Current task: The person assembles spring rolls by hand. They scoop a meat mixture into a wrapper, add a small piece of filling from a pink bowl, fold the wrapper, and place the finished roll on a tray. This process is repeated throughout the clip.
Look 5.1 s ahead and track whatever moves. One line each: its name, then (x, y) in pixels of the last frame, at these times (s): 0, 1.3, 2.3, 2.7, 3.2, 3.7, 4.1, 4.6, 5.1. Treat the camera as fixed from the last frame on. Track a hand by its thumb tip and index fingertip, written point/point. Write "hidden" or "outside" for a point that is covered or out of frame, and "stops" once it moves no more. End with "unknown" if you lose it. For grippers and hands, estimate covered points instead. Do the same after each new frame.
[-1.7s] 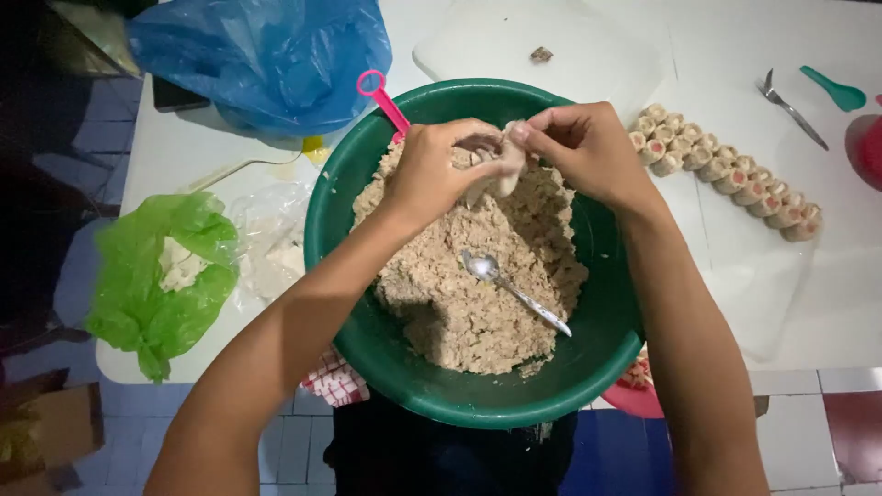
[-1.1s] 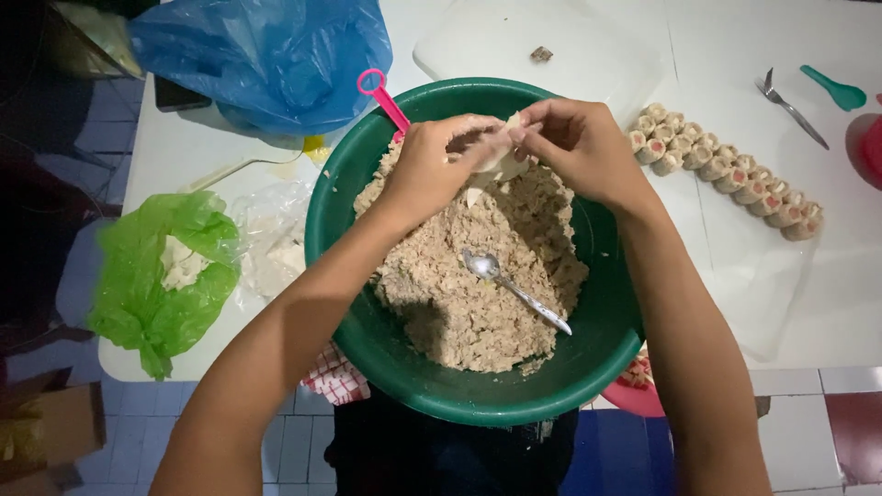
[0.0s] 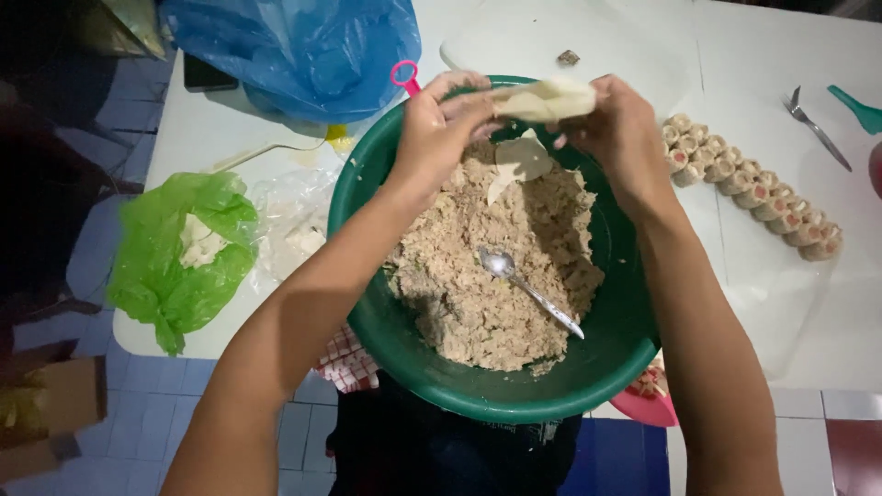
metal spoon: (525, 288) (510, 272) (478, 293) (462, 304) (555, 295) (547, 321) (548, 306) (605, 276) (560, 299)
round dumpling wrapper: (543, 101) (487, 115) (430, 159) (424, 136) (501, 289) (462, 264) (448, 277) (530, 331) hidden
left hand: (491, 106)/(489, 91) (473, 91)/(485, 85) (422, 133)/(426, 100) (427, 131)/(428, 112) (466, 250)/(526, 268) (437, 275)/(428, 239) (412, 256)/(449, 262) (565, 387)/(510, 280) (467, 300)/(494, 306)
right hand: (601, 91)/(572, 111) (520, 297)/(534, 284) (451, 324)/(456, 341) (483, 322)/(467, 339) (575, 302)/(594, 338) (568, 355)/(571, 373) (563, 336)/(570, 348) (552, 327)/(586, 332) (580, 329)/(582, 362)

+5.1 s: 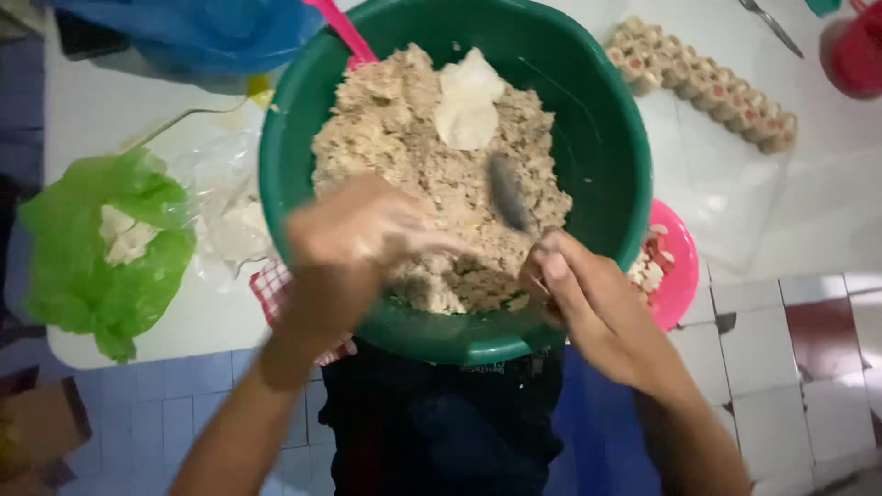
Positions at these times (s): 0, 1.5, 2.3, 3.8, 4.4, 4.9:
metal spoon: (525, 230) (428, 260) (584, 244) (510, 227) (509, 229) (504, 236)
round dumpling wrapper: hidden (321, 153) (408, 232) (423, 223) (429, 207) (398, 228)
left hand: (410, 242)/(453, 249) (371, 147)/(341, 146) (434, 250)/(433, 242) (467, 219)/(472, 197) (415, 157)/(445, 145) (468, 272)/(460, 229)
right hand: (549, 258)/(557, 293) (431, 264)/(421, 288) (604, 282)/(606, 303) (523, 259)/(569, 280) (518, 263)/(565, 299) (519, 249)/(551, 270)

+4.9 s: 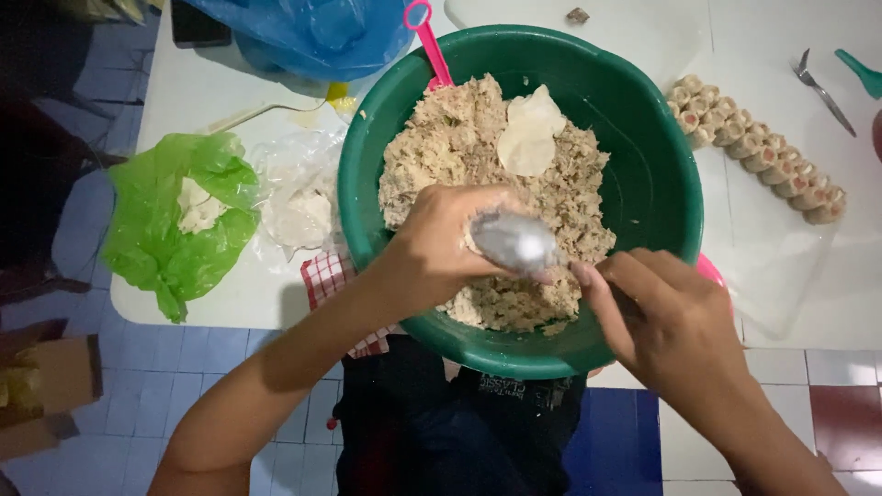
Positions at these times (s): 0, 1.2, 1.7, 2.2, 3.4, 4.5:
metal spoon: (554, 262) (552, 283) stops
round dumpling wrapper: (478, 234) (458, 216) (463, 235) (466, 229) (479, 255) (582, 271)
left hand: (539, 283)/(533, 244) (508, 247)/(486, 220) (497, 267)/(494, 240) (494, 240)/(481, 243) (520, 291)/(494, 270) (622, 302)/(579, 279)
right hand: (580, 273)/(608, 297) (702, 254)/(704, 237) (684, 330)/(674, 313) (678, 328)/(676, 310) (672, 327)/(676, 320) (609, 327)/(627, 310)

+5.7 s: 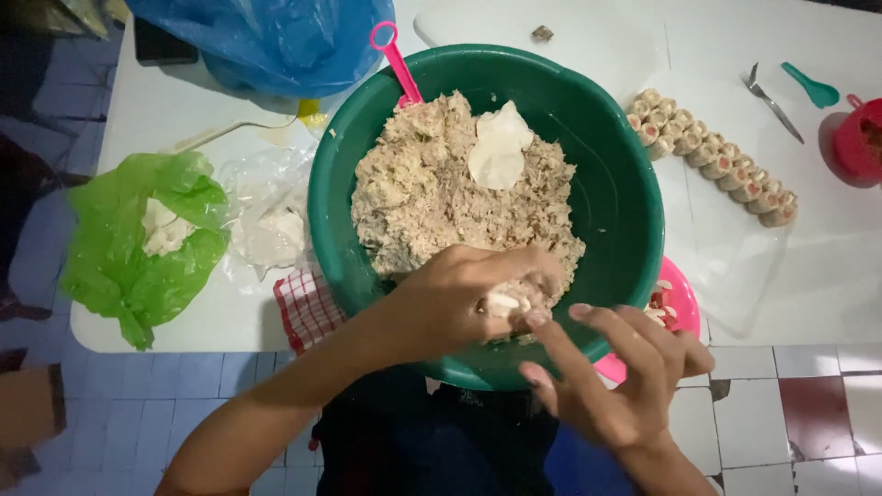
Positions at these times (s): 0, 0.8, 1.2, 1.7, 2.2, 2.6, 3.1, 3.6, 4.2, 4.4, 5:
round dumpling wrapper: (507, 302) (502, 300) (498, 299) (511, 267) (501, 298) (727, 241) (690, 155) (677, 155) stops
round dumpling wrapper: (496, 163) (496, 163) (496, 163) (496, 163) (496, 163) (496, 163) (496, 163) (496, 163) (491, 165) (510, 165) (441, 210)
small sausage slice: (506, 300) (498, 299) (495, 298) (510, 266) hidden hidden hidden hidden hidden hidden hidden
left hand: (541, 326)/(552, 295) (528, 318)/(509, 304) (530, 310)/(523, 301) (522, 338)/(554, 206) (429, 253)/(566, 205) (466, 212)/(475, 199) (481, 216)/(483, 229) (488, 214)/(496, 224) (463, 241)/(467, 228) (491, 235)/(480, 256) (436, 193)/(452, 170)
right hand: (526, 367)/(537, 317) (512, 366)/(523, 313) (501, 345)/(507, 300) (493, 307)/(534, 249) (482, 319)/(486, 283) (710, 250)/(717, 223) (667, 169)/(688, 136) (697, 141)/(723, 109) (499, 169)/(496, 155) (514, 174)/(509, 133) (497, 238)/(501, 218)

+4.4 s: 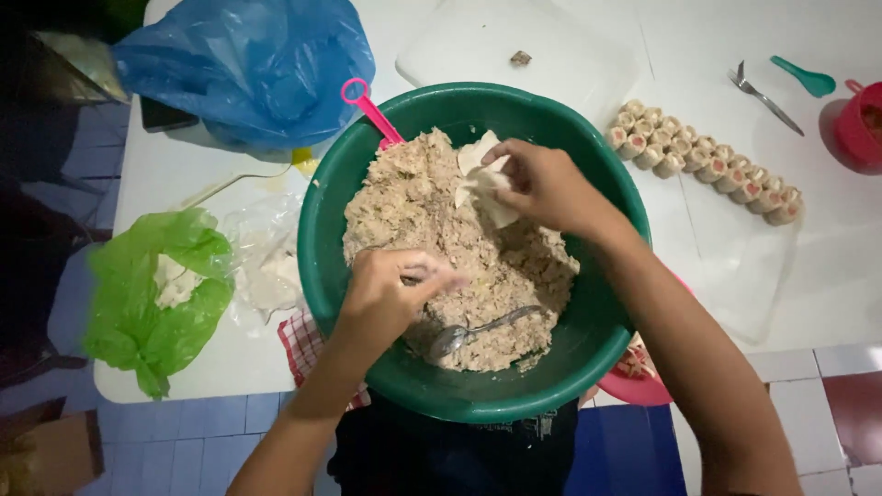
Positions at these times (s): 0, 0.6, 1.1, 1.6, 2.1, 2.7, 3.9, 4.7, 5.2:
metal spoon: (480, 329) (480, 329) (457, 324) (432, 234) (449, 264) (506, 267) (532, 250) (575, 270) (567, 280)
round dumpling wrapper: (489, 193) (420, 246) (375, 183) (358, 173) (379, 184) (457, 260) (446, 255) (525, 353) (515, 355)
left hand: (469, 267)/(460, 288) (411, 232)/(428, 206) (364, 174)/(377, 155) (348, 166)/(359, 148) (375, 182)/(386, 157) (418, 234)/(450, 234) (409, 255)/(448, 237) (574, 421)/(558, 299) (526, 449)/(539, 292)
right hand: (494, 202)/(485, 163) (476, 269)/(480, 249) (514, 330)/(500, 323) (485, 258)/(468, 243) (467, 264)/(460, 277) (537, 283)/(541, 306) (521, 294)/(548, 306) (528, 355)/(532, 297) (534, 361)/(538, 314)

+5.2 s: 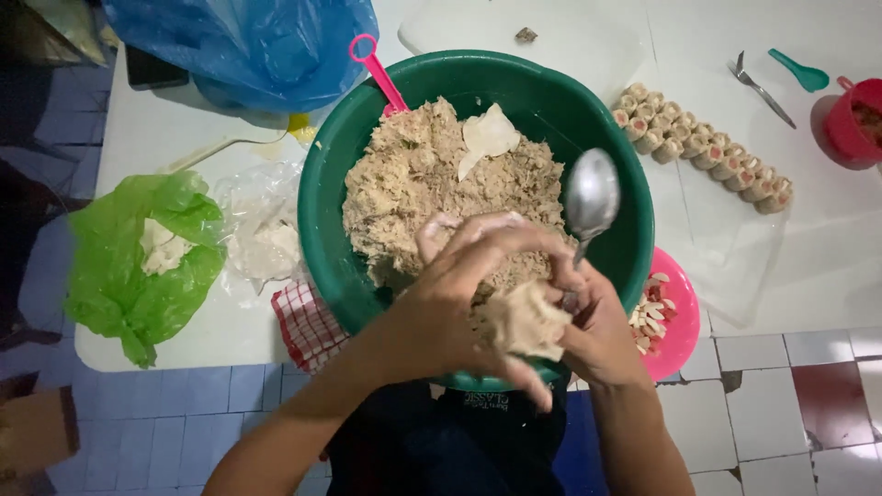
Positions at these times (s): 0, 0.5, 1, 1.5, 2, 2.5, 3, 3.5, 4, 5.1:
metal spoon: (582, 245) (612, 243) (514, 279) (507, 257) (514, 250) (511, 261) (494, 231) (522, 255) (512, 266) (516, 256)
round dumpling wrapper: (525, 321) (464, 274) (425, 252) (438, 235) (453, 230) (450, 239) (388, 212) (408, 245) (431, 249) (449, 237)
left hand: (538, 410)/(555, 255) (525, 294)/(502, 245) (436, 251)/(423, 254) (473, 262)/(472, 224) (469, 264)/(483, 203) (454, 263)/(485, 222) (404, 246)/(398, 200) (435, 265)/(436, 243) (457, 279)/(454, 243) (475, 261)/(473, 221)
right hand: (543, 328)/(545, 284) (554, 280)/(564, 283) (538, 304)/(532, 291) (524, 278)/(530, 297) (533, 271)/(539, 268) (523, 282)/(533, 295) (517, 244)/(493, 247) (553, 276)/(576, 305) (536, 286)/(541, 285) (531, 274)/(550, 283)

